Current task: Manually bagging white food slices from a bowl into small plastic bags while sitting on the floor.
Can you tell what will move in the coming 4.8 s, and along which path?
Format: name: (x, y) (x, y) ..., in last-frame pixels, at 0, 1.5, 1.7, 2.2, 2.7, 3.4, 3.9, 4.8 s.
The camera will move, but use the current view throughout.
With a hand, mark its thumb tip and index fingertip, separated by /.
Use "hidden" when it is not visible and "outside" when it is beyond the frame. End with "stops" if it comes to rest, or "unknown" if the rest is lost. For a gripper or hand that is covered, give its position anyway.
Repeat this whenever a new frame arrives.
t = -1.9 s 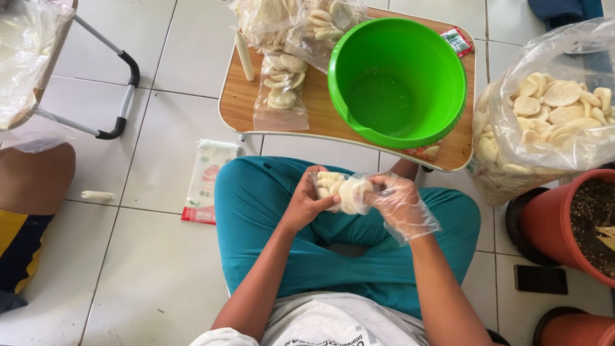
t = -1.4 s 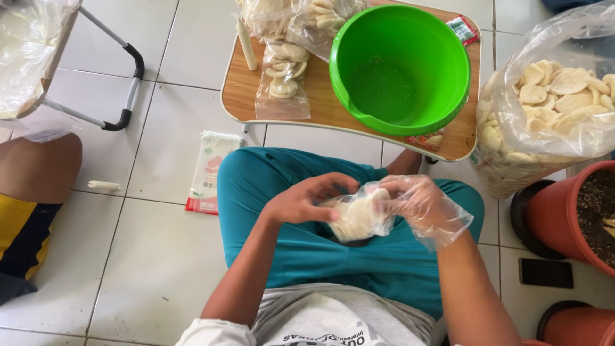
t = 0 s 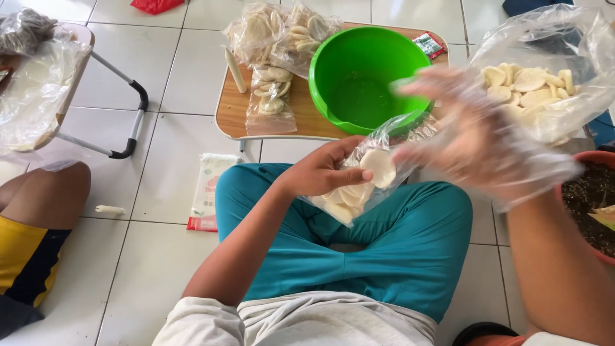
small clear bag of white slices: (363, 179) (372, 162) (374, 162) (374, 206) (377, 213) (368, 142) (389, 55) (372, 75)
left hand: (367, 179)/(379, 149) (373, 194)/(376, 148) (377, 193)/(372, 151) (361, 225)/(368, 219) (365, 229)/(371, 217) (370, 122)/(368, 123) outside (389, 49)/(359, 31)
right hand: (407, 141)/(415, 102) (413, 146)/(417, 126) (378, 185)/(399, 138) (395, 210)/(404, 197) (403, 220)/(410, 202) (393, 133)/(393, 132) (437, 10)/(430, 1) (450, 79)/(473, 61)

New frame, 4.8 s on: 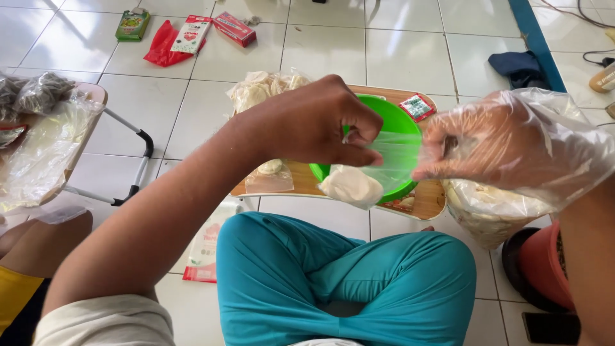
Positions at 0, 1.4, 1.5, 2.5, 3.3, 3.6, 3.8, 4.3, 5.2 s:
small clear bag of white slices: (359, 178) (306, 321) (345, 289) (349, 241) (352, 244) (342, 235) (354, 237) (351, 263) (350, 276)
left hand: (373, 162)/(348, 151) (376, 327)/(369, 312) (375, 321)/(368, 305) (354, 241)/(359, 235) (341, 227)/(349, 213) (345, 218)/(343, 200) (353, 241)/(350, 191) (341, 233)/(350, 234) (323, 225)/(342, 231)
right hand: (426, 180)/(443, 167) (423, 288)/(421, 272) (424, 293)/(430, 279) (383, 243)/(395, 204) (379, 236)/(388, 218) (363, 240)/(374, 216) (365, 232)/(378, 219) (388, 242)/(383, 244) (392, 239)/(383, 241)

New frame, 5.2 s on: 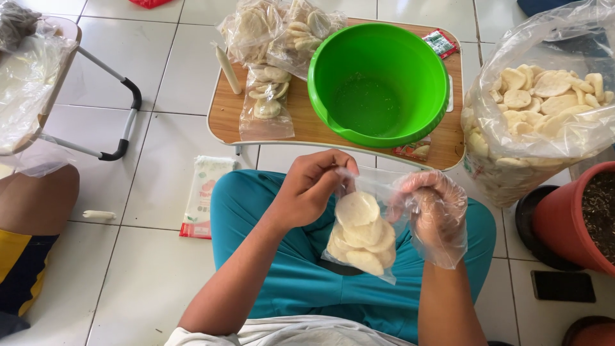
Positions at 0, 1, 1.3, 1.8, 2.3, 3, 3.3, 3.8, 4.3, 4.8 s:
small clear bag of white slices: (363, 231) (344, 211) (346, 214) (347, 218) (343, 204) (299, 214) (245, 227) (216, 154) (248, 138) (274, 124)
left hand: (333, 170)/(356, 177) (348, 182)/(354, 162) (345, 180)/(350, 152) (334, 173)/(346, 178) (339, 179)/(346, 167) (333, 194)/(339, 186) (315, 195)/(332, 186) (245, 135)/(255, 128) (286, 105)/(288, 109) (298, 92)/(301, 96)
right hand: (413, 190)/(403, 192) (377, 195)/(388, 187) (382, 192)/(395, 180) (388, 186)/(388, 190) (379, 187)/(377, 183) (355, 192)/(355, 199) (341, 190)/(337, 198) (290, 194)/(295, 161) (295, 151)/(308, 133) (313, 130)/(307, 136)

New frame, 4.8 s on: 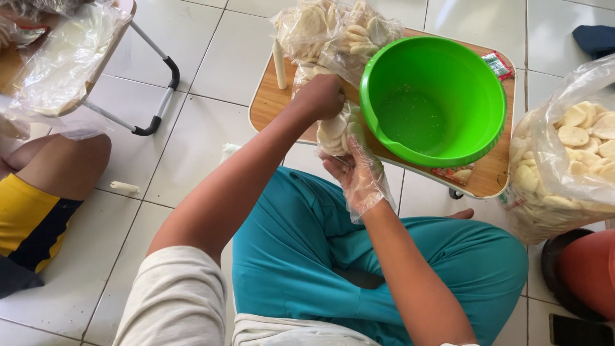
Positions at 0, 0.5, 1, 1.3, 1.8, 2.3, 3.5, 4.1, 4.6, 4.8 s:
small clear bag of white slices: (335, 133) (342, 119) (339, 114) (338, 107) stops
small clear bag of white slices: (307, 77) (307, 77) (307, 77) (303, 96) (285, 114) (246, 170) (358, 199) (369, 233) (388, 231) (392, 235)
left hand: (339, 96)/(341, 100) (305, 124)/(317, 107) (297, 144)/(298, 140) (281, 130)/(286, 133) (253, 123)/(255, 125) (217, 171)/(220, 169) (354, 200)/(336, 144) (339, 159)/(360, 155) (360, 192)/(369, 170) (353, 180)/(369, 170)
right hand: (352, 137)/(344, 142) (356, 129)/(349, 137) (359, 133)/(348, 143) (335, 140)/(336, 143) (328, 151)/(330, 143) (315, 140)/(317, 137) (383, 184)/(391, 169) (398, 176)/(391, 171) (403, 191)/(397, 190) (415, 193)/(406, 187)

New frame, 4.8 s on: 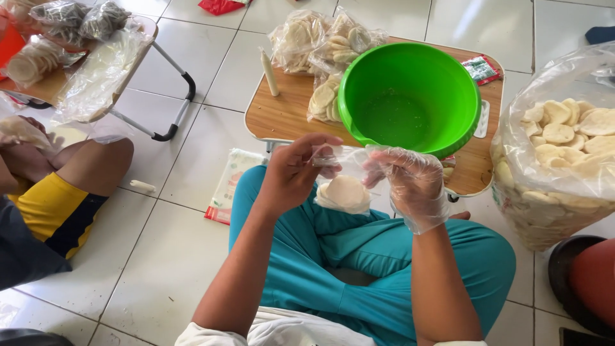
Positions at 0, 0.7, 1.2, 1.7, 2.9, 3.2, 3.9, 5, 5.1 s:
small clear bag of white slices: (343, 187) (355, 182) (366, 180) (358, 175) (310, 175) (296, 175) (310, 185) (276, 91) (282, 88)
left hand: (324, 151)/(337, 141) (340, 157)/(347, 144) (331, 148)/(348, 155) (337, 153)/(339, 137) (313, 169)/(318, 167) (308, 178)/(313, 159) (313, 170)/(310, 164) (291, 102)/(282, 92) (295, 99)/(284, 90)
right hand: (382, 164)/(375, 159) (378, 168)/(380, 165) (397, 160)/(388, 169) (381, 160)/(384, 154) (329, 170)/(330, 160) (325, 177)/(325, 175) (329, 165)/(325, 171) (351, 160)/(350, 149) (354, 159)/(353, 148)

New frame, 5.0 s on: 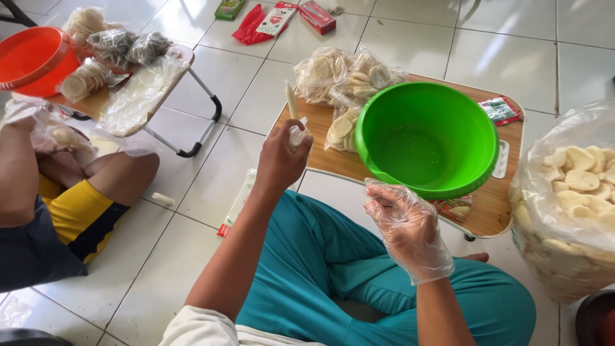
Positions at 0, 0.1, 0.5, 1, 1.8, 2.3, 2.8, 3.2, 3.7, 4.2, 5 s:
small clear bag of white slices: (298, 135) (304, 131) (319, 128) (335, 119) (326, 131) stops
green plastic bowl: (428, 140) (428, 140) (428, 140) (428, 140) (428, 140) (428, 140) (428, 140) (428, 140) (428, 140) (426, 152) (425, 156)
left hand: (311, 139)/(303, 129) (315, 136)/(305, 126) (315, 135)/(310, 121) (332, 127)/(308, 102) (322, 157)/(309, 134) (311, 159)/(303, 135) (367, 241)/(371, 239) (370, 241)/(372, 240) (357, 187)/(364, 208) (383, 184)/(372, 196) (380, 179)/(360, 145)
right hand: (365, 202)/(364, 191) (368, 201)/(368, 191) (391, 201)/(389, 191) (407, 203)/(405, 189) (398, 201)/(400, 193) (391, 202)/(394, 194) (437, 207)/(438, 202) outside outside (612, 163)/outside (571, 173)/(598, 175)

